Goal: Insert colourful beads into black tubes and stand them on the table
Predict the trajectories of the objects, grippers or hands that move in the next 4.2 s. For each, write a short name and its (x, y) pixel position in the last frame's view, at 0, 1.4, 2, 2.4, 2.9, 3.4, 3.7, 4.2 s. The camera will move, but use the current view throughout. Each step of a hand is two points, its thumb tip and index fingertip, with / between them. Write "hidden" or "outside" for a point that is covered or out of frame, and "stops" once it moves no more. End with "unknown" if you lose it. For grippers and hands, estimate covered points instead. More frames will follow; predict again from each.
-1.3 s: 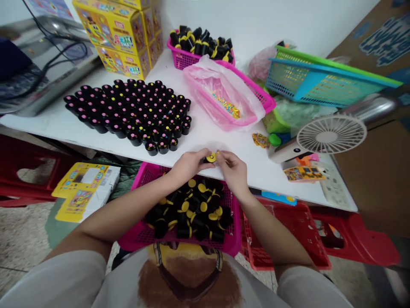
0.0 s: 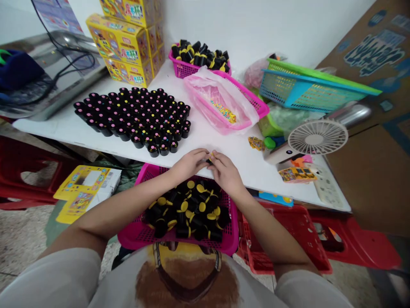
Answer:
left hand: (209, 163)/(211, 160) (201, 164)/(202, 157) (210, 167)/(208, 144) (210, 167)/(209, 146) (210, 167)/(210, 156) (210, 166)/(206, 162) (209, 166)/(203, 163) (208, 165)/(202, 161)
right hand: (212, 164)/(205, 158) (231, 108)/(231, 109) (212, 146)/(217, 158) (208, 151)/(211, 155) (209, 150)/(213, 158) (208, 154)/(211, 158) (208, 155)/(209, 156) (203, 161)/(208, 155)

